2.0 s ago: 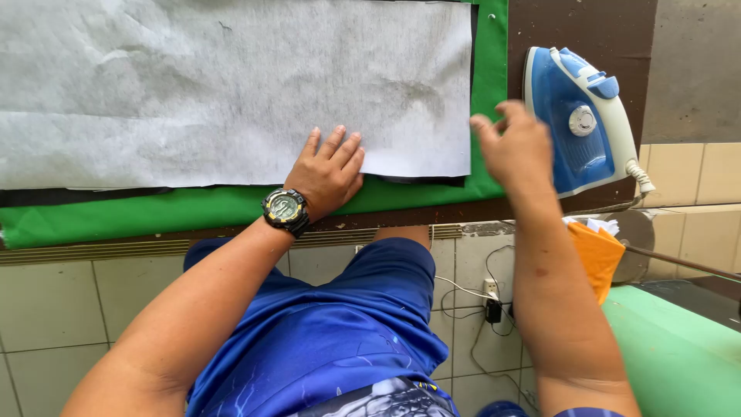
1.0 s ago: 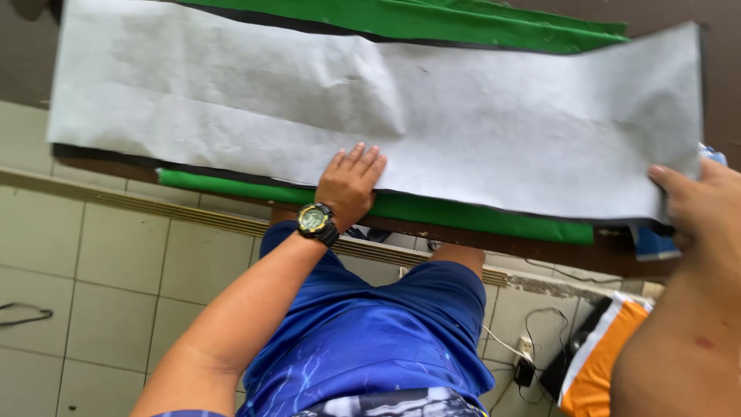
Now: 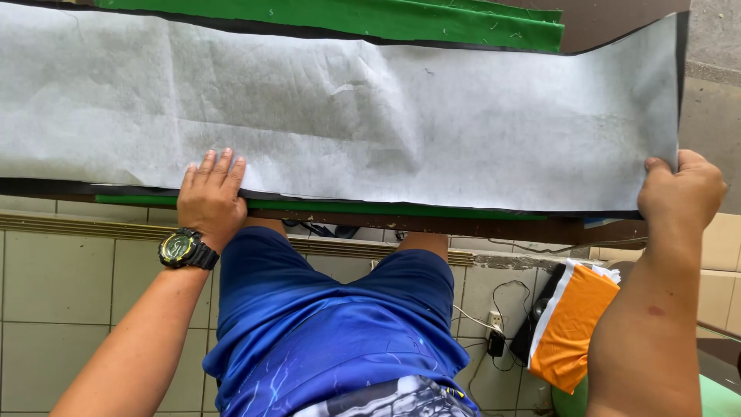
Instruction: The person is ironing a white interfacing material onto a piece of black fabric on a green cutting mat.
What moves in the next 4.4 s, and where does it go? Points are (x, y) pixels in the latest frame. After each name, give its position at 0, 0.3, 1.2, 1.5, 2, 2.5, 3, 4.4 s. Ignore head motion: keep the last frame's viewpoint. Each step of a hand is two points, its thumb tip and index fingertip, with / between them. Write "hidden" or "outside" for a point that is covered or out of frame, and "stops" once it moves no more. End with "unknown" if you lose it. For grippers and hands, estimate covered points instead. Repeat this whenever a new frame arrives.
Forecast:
blue and white steam iron: (607, 158) (607, 158) (607, 158) (607, 158) (607, 158) (607, 158) (607, 158) (377, 107)
black fabric strip with white interfacing: (330, 122) (280, 112) (288, 125) stops
left hand: (233, 193)/(243, 161) (305, 190)/(318, 162) (419, 196)/(432, 182) (471, 194)/(471, 154) (468, 188)/(471, 146) (468, 188)/(472, 145) (471, 189)/(473, 145) (308, 140)/(282, 99)
right hand: (652, 163)/(652, 168) (548, 163)/(550, 142) (607, 140)/(641, 122) (621, 125)/(651, 111) (485, 127)/(490, 116) (493, 122)/(494, 123) (601, 126)/(647, 108) (367, 79)/(391, 70)

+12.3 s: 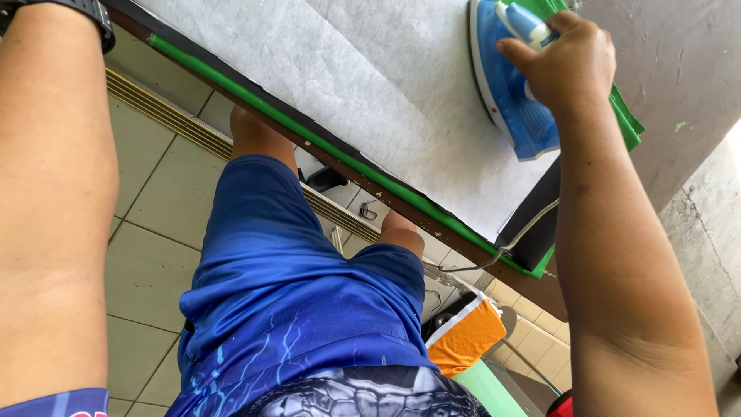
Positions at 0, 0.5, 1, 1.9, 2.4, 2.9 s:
blue and white steam iron: (518, 81) (460, 169) (423, 182) (477, 64) (479, 67) (447, 170)
right hand: (499, 43)/(546, 24) (442, 170)/(472, 145) (407, 193)/(440, 176) (459, 28)/(508, 6) (460, 30)/(509, 25) (428, 168)/(461, 150)

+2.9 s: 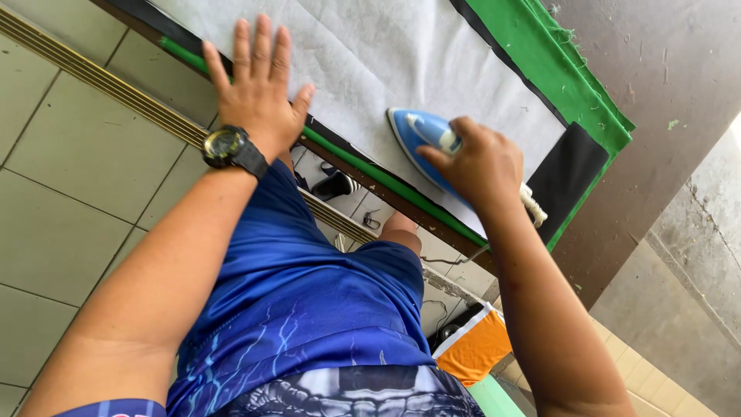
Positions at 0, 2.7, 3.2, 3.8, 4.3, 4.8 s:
blue and white steam iron: (440, 153) (395, 31) (419, 3) (425, 7) (423, 112) (469, 59)
left hand: (312, 84)/(285, 26) outside (386, 131)/(381, 60) (382, 132)/(374, 68) (376, 118)/(359, 103) (370, 120)/(358, 98)
right hand: (421, 150)/(453, 134) outside outside outside (409, 110)/(443, 88) (448, 31)/(491, 9)

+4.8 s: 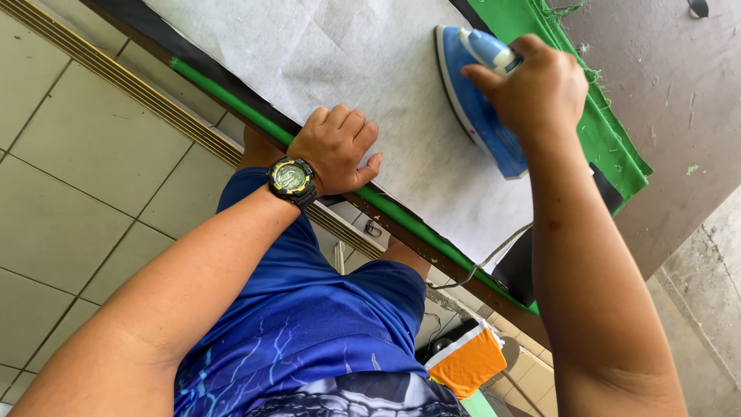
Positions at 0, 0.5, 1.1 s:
blue and white steam iron: (486, 98) (497, 98) (475, 154)
right hand: (466, 69)/(514, 50) (474, 69)/(526, 44) (464, 147)/(499, 130)

